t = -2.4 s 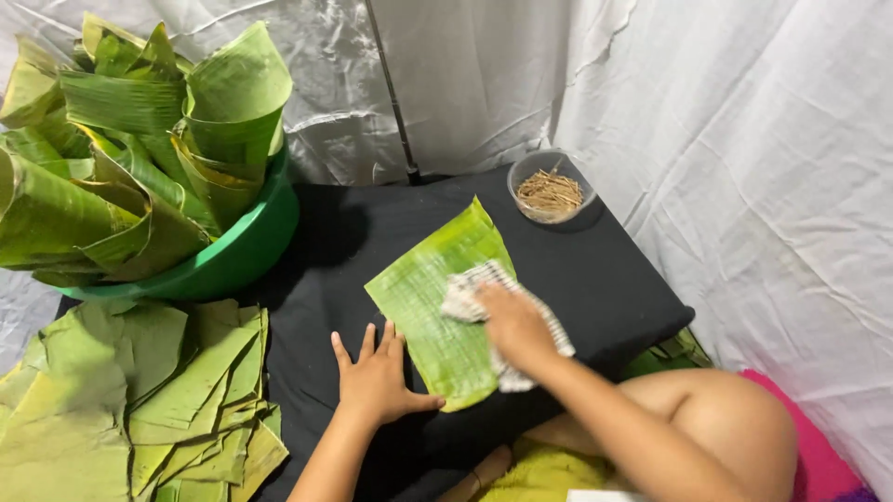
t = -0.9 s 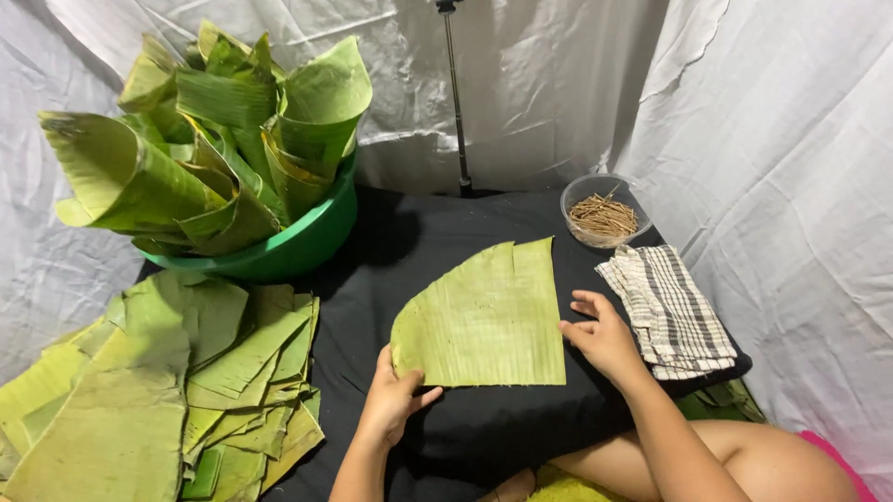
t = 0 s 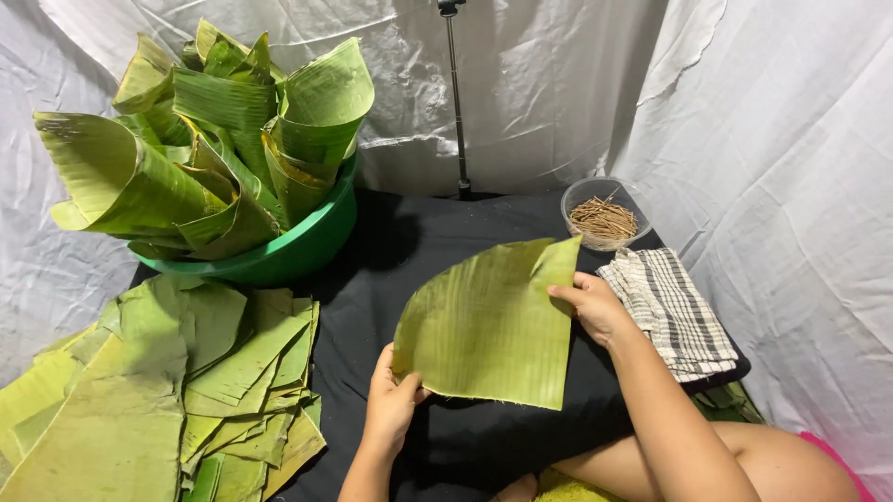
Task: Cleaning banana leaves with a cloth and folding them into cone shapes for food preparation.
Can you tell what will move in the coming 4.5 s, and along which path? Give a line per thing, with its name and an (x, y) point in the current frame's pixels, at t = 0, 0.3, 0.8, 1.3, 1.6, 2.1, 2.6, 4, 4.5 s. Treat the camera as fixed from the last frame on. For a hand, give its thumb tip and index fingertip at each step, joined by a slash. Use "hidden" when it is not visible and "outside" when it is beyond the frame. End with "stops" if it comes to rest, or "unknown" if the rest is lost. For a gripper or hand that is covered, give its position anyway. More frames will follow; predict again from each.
fan-shaped banana leaf piece: (488, 328) (481, 348) (480, 356) (494, 354) (501, 345) (510, 338) (483, 357) (483, 364) (483, 367)
left hand: (420, 378)/(418, 343) (419, 372)/(410, 346) (417, 371)/(412, 345) (415, 365)/(417, 341) (415, 382)/(423, 341) (445, 391)/(442, 345) (435, 377)/(434, 341) (420, 356)/(421, 345) (432, 366)/(430, 360)
right hand: (553, 292)/(548, 286) (546, 320)/(522, 302) (550, 358)/(530, 352) (589, 346)/(583, 328) (589, 337)/(579, 351) (489, 350)/(483, 344) (482, 345)/(468, 307) (498, 379)/(475, 369) (505, 370)/(485, 367)

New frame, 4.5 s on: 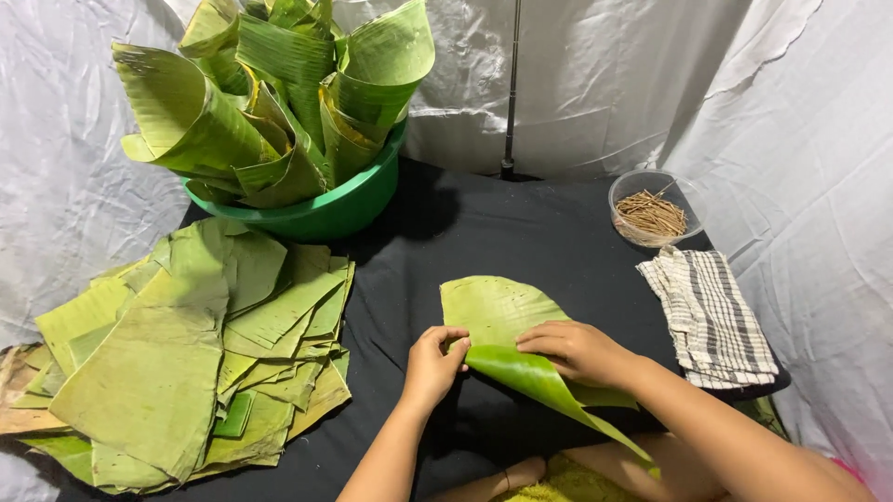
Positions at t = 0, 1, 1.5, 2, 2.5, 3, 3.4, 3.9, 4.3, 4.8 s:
fan-shaped banana leaf piece: (519, 349) (551, 354) (530, 337) (516, 315) (530, 332) (541, 338) (557, 358) (560, 356) (547, 348) (545, 343)
left hand: (467, 342)/(465, 335) (476, 346)/(472, 335) (448, 323)/(462, 322) (499, 384)/(492, 363) (508, 403)/(518, 390) (506, 404)/(513, 389) (506, 318)/(514, 274) (555, 296)/(538, 302) (539, 316)/(530, 303) (511, 300)/(516, 286)
right hand: (542, 354)/(522, 349) (562, 356)/(545, 333) (603, 372)/(592, 365) (603, 330)/(641, 286) (572, 323)/(615, 276) (590, 325)/(603, 278) (617, 322)/(586, 321) (605, 341)/(593, 329) (614, 351)/(602, 295) (626, 338)/(602, 321)

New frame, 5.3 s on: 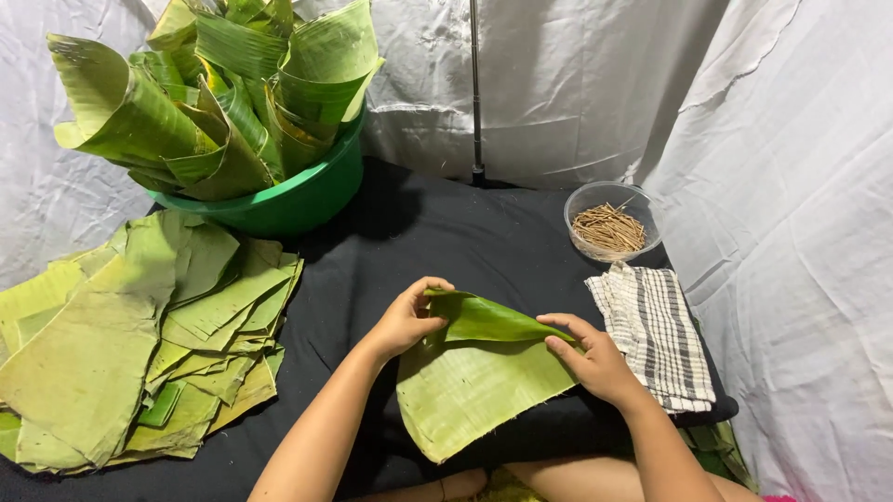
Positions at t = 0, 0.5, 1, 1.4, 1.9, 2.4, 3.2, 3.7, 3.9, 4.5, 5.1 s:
left hand: (443, 324)/(452, 289) (442, 330)/(452, 323) (458, 351)/(460, 325) (456, 343)/(419, 299) (435, 329)/(443, 323) (399, 283)/(421, 300) (434, 328)/(434, 330) (439, 327)/(434, 335) (437, 316)/(432, 324) (438, 326)/(435, 320) (445, 333)/(443, 341)
right hand: (550, 343)/(541, 322) (565, 341)/(550, 326) (550, 343)/(552, 329) (555, 335)/(558, 323) (548, 349)/(545, 329) (546, 347)/(544, 332) (563, 348)/(545, 315) (569, 333)/(552, 312) (567, 337)/(547, 323) (551, 340)/(557, 326) (563, 323)/(563, 318)

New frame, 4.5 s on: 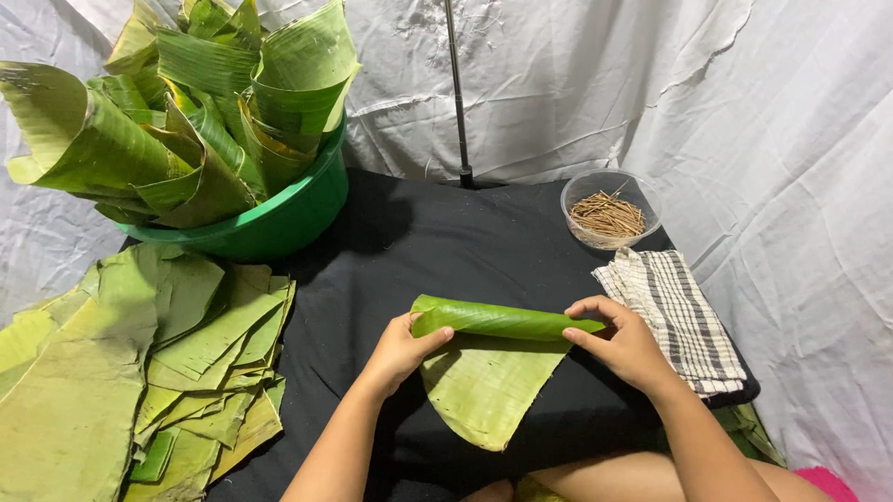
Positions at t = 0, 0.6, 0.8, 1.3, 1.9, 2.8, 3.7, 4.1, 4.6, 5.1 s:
fan-shaped banana leaf piece: (494, 360) (497, 374) (495, 378) (489, 378) (487, 377) (489, 370) (500, 361) (499, 352) (496, 359) (501, 380)
left hand: (452, 334)/(446, 328) (460, 340)/(457, 349) (460, 357)/(454, 374) (456, 364)/(450, 341) (449, 357)/(447, 325) (441, 355)/(449, 322) (455, 357)/(449, 339) (460, 352)/(457, 336) (448, 326)/(450, 311) (452, 347)/(459, 331)
right hand: (570, 335)/(573, 319) (579, 315)/(578, 310) (581, 313)/(577, 313) (581, 319)/(574, 315) (578, 318)/(571, 303) (582, 317)/(580, 305) (599, 307)/(594, 300) (597, 307)/(590, 299) (585, 308)/(584, 302) (579, 315)/(578, 300)

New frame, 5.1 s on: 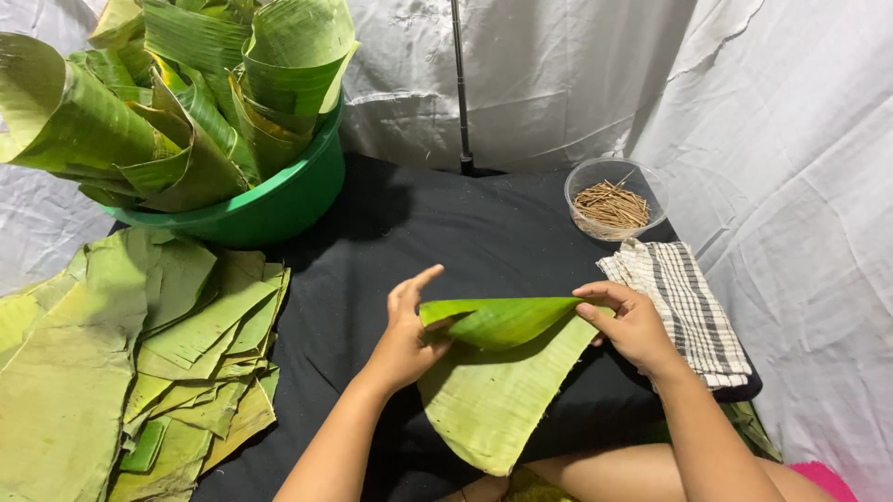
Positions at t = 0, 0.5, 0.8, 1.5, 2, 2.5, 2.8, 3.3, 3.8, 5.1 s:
fan-shaped banana leaf piece: (498, 372) (502, 365) (505, 363) (519, 357) (521, 343) (522, 349) (509, 346) (501, 287) (460, 284) (505, 298)
left hand: (449, 338)/(457, 322) (456, 347)/(454, 314) (457, 334)/(452, 318) (459, 357)/(457, 308) (463, 337)/(464, 301) (467, 337)/(472, 329) (446, 336)/(449, 333) (442, 340)/(459, 304) (454, 330)/(478, 317) (442, 347)/(444, 312)
right hand: (578, 307)/(578, 292) (574, 313)/(583, 303) (584, 309)/(584, 293) (583, 312)/(590, 275) (609, 305)/(609, 295) (608, 296)/(601, 288) (591, 299)/(579, 289) (587, 290)/(596, 270) (537, 339)/(538, 321) (589, 324)/(578, 304)

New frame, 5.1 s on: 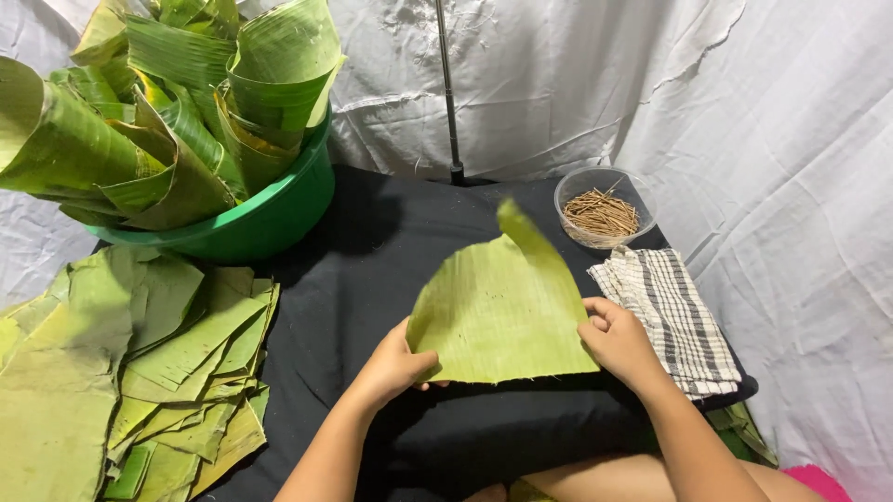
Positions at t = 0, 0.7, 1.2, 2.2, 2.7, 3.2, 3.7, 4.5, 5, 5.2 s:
fan-shaped banana leaf piece: (500, 310) (488, 330) (487, 329) (493, 332) (497, 320) (494, 317) (496, 326) (502, 320) (466, 288) (486, 292)
left hand: (437, 362)/(439, 325) (441, 324)/(440, 327) (461, 356)/(447, 327) (424, 356)/(444, 315) (407, 347)/(423, 314) (369, 295)/(401, 291) (433, 316)/(416, 302) (427, 343)/(447, 315) (378, 300)/(394, 299) (389, 304)/(424, 306)
right hand: (585, 334)/(573, 313) (564, 330)/(528, 328) (562, 335)/(530, 318) (561, 384)/(567, 376) (555, 342)/(558, 348) (550, 337)/(550, 341) (544, 355)/(547, 365) (523, 393)/(505, 384) (566, 316)/(622, 278) (552, 347)/(544, 314)

